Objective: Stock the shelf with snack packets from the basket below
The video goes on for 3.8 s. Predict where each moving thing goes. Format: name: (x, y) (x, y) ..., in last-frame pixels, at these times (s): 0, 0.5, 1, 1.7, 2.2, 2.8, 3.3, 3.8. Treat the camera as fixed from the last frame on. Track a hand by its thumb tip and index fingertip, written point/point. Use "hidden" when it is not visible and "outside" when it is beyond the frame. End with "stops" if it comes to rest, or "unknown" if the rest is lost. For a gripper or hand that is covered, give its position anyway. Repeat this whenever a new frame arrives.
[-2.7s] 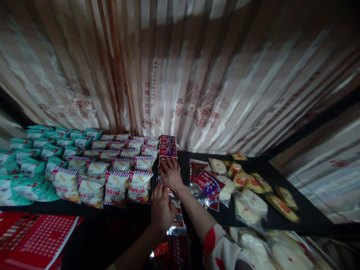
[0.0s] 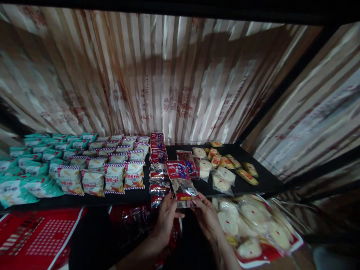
red and silver snack packet: (181, 183) (171, 191) (179, 203) (162, 178) (159, 177) (164, 178) (183, 222) (166, 216)
left hand: (178, 199)/(176, 193) (169, 203)/(169, 199) (173, 214)/(175, 204) (158, 190)/(154, 179) (156, 191)/(152, 180) (161, 194)/(156, 182) (186, 249)/(176, 218) (161, 233)/(157, 216)
right hand: (192, 196)/(191, 193) (183, 204)/(181, 196) (183, 200)/(189, 191) (168, 176)/(169, 170) (164, 176)/(166, 170) (169, 176)/(170, 170) (187, 212)/(185, 206) (172, 208)/(171, 203)

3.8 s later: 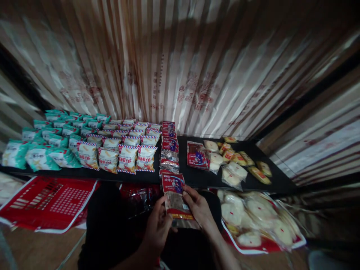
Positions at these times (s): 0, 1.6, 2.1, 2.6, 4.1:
red and silver snack packet: (177, 199) (173, 190) (174, 192) (175, 176) (168, 192)
right hand: (183, 192)/(180, 188) (181, 189)/(180, 184) (180, 189)/(179, 184) (189, 193)/(186, 185) (178, 149)/(180, 152)

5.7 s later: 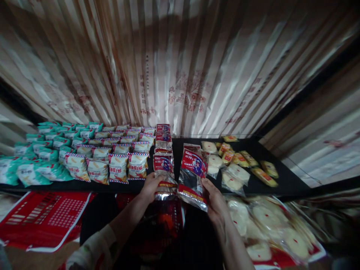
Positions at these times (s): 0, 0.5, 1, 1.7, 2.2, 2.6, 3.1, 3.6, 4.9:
red and silver snack packet: (193, 178) (185, 178) (185, 179) (180, 176) (165, 165) (164, 165) (163, 162) stops
left hand: (166, 175)/(164, 174) (163, 177)/(163, 172) (162, 175)/(157, 171) (157, 181)/(151, 172) (155, 183)/(153, 176) (154, 184)/(153, 176) (153, 185)/(155, 176) (153, 185)/(155, 179) unknown
right hand: (200, 180)/(201, 180) (193, 178)/(195, 178) (192, 180)/(195, 180) (187, 176)/(189, 177) (171, 161)/(171, 166) (171, 163)/(174, 157) (159, 170)/(161, 160) (159, 169)/(161, 160) (171, 172)/(171, 168)

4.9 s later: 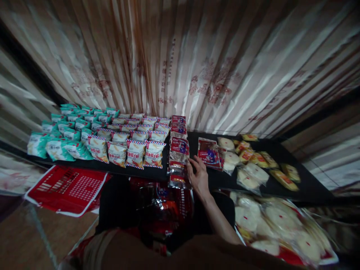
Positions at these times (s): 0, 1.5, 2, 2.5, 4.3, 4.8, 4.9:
red and silver snack packet: (209, 153) (209, 153) (208, 153) (227, 151) (217, 197) (213, 197) (213, 194)
right hand: (189, 164)/(188, 160) (215, 157)/(216, 154) (219, 152)/(220, 147) (238, 155)/(241, 154) (215, 202)/(207, 199) (214, 195)/(211, 198) (214, 192)/(211, 196)

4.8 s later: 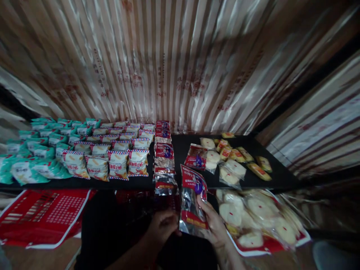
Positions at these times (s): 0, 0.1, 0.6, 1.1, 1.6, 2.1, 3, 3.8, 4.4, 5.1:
red and silver snack packet: (193, 200) (193, 197) (170, 179) (165, 165) stops
red and silver snack packet: (196, 157) (196, 157) (196, 157) (196, 157) (196, 157) (196, 157) (196, 157) (198, 156) (211, 177) (206, 195)
right hand: (194, 198)/(192, 201) (194, 195)/(193, 199) (179, 180)/(180, 172) (173, 167)/(172, 163) (169, 169)/(170, 165) (169, 166)/(171, 160) (170, 168)/(171, 161) (202, 168)/(198, 165) (233, 169)/(226, 163) (225, 185)/(215, 178)

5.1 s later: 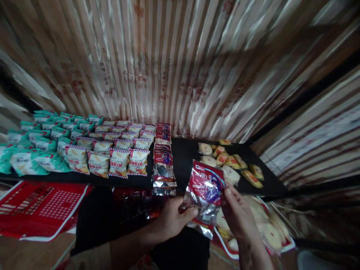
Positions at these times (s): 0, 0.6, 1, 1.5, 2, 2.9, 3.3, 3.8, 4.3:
red and silver snack packet: (203, 197) (192, 186) (177, 159) (166, 138) (164, 140) stops
left hand: (196, 210)/(196, 213) (183, 198)/(184, 188) (167, 182)/(169, 168) (168, 165)/(170, 155) (165, 163)/(163, 154) (164, 161)/(162, 151) (165, 151)/(159, 144) (165, 150)/(159, 143) (180, 185)/(186, 190)
right hand: (221, 188)/(213, 181) (198, 189)/(195, 180) (181, 159)/(182, 153) (169, 141)/(171, 136) (168, 142)/(172, 134) (169, 143)/(170, 140) (171, 143)/(172, 142) (170, 144)/(173, 139) (187, 153)/(186, 150)

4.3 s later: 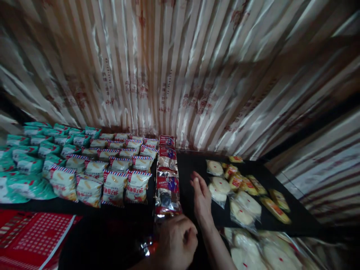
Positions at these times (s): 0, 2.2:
left hand: (190, 229)/(198, 236) outside
right hand: (196, 179)/(194, 173) outside

